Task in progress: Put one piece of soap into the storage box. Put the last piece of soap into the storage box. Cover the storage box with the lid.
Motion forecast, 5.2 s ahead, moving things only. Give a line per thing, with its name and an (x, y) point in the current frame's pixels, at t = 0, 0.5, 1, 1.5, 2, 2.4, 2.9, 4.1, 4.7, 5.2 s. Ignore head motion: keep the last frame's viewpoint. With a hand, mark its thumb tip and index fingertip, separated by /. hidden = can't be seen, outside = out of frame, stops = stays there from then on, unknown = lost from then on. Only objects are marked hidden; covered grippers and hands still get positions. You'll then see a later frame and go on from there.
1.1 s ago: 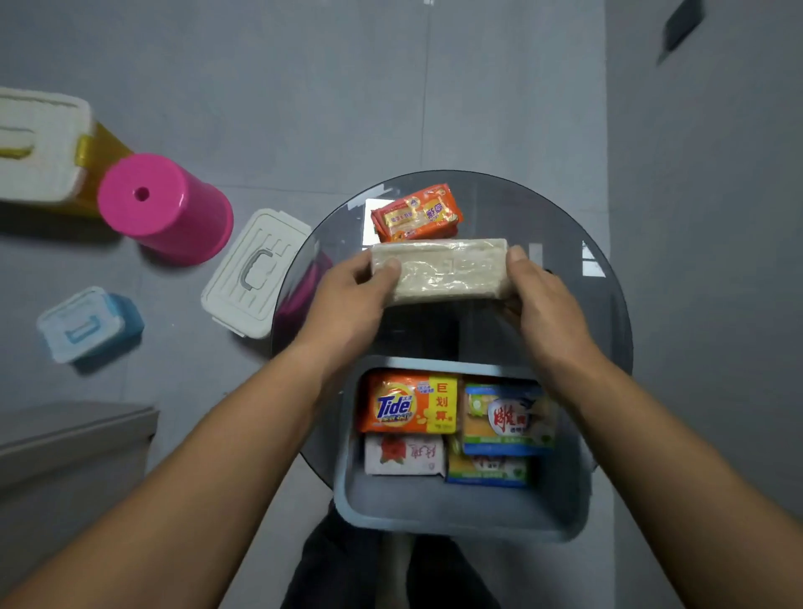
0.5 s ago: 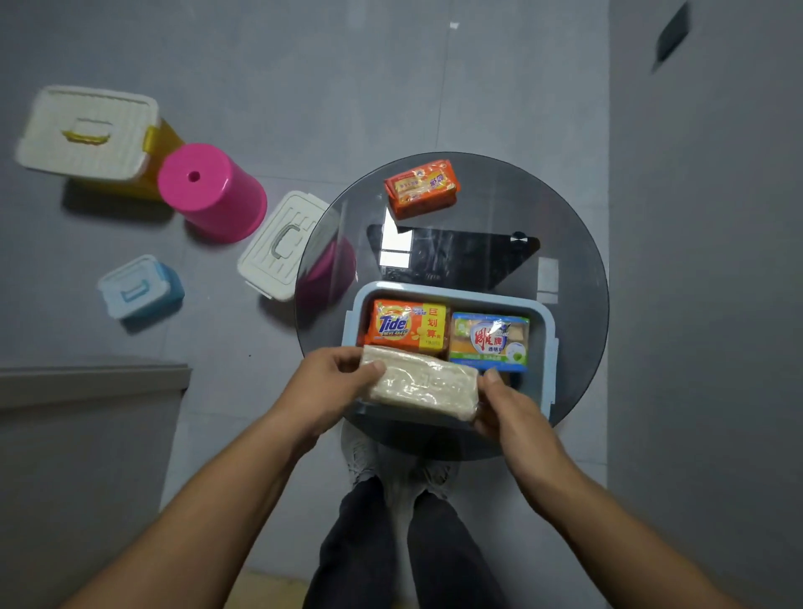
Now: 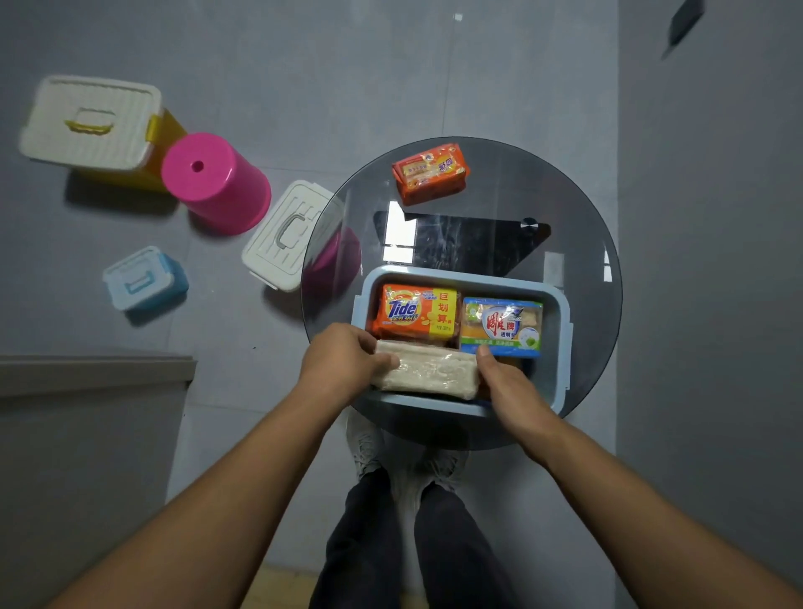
beige soap bar in clear wrap: (427, 370) (420, 363) (411, 359) stops
orange-wrapped soap bar: (430, 173) (430, 173) (430, 173) (428, 170) (434, 176) (461, 174) (523, 359) (507, 374) (506, 372) (496, 370)
left hand: (398, 357)/(383, 354) (386, 345)/(351, 342) (372, 260)/(354, 278) (407, 164)/(383, 184) (413, 177)/(408, 175) (433, 166)/(427, 165) (495, 361)/(494, 348) (495, 366)/(458, 359) (487, 359)/(456, 342) (316, 238)/(322, 258)
right hand: (481, 342)/(455, 358) (464, 340)/(446, 358) (487, 259)/(480, 283) (451, 148)/(455, 160) (448, 158)/(454, 168) (489, 163)/(492, 171) (567, 346)/(562, 352) (537, 374)/(568, 378) (503, 359)/(572, 333) (420, 240)/(429, 232)

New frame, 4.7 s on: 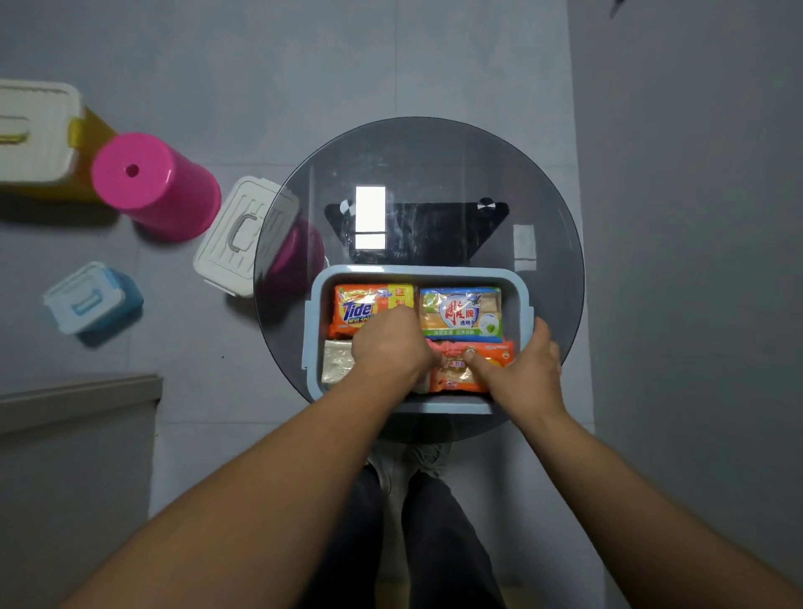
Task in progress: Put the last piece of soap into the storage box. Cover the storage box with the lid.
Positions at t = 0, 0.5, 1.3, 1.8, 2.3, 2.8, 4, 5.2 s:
white box lid with gray handle: (246, 236) (246, 236) (242, 235) (254, 238) (173, 162) (377, 251) (423, 337) (423, 337)
left hand: (449, 354)/(416, 340) (250, 247)/(261, 267) (199, 257)/(192, 280) (208, 248)/(215, 268) (98, 194)/(93, 206) (235, 275)/(227, 253) (333, 340)/(328, 332) (323, 333)/(319, 313)
right hand: (465, 352)/(533, 317) (359, 241)/(371, 230) (221, 174)/(248, 177) (244, 190)/(269, 190) (179, 93)/(202, 99) (478, 196)/(483, 203) (505, 335)/(516, 331) (518, 333)/(523, 314)

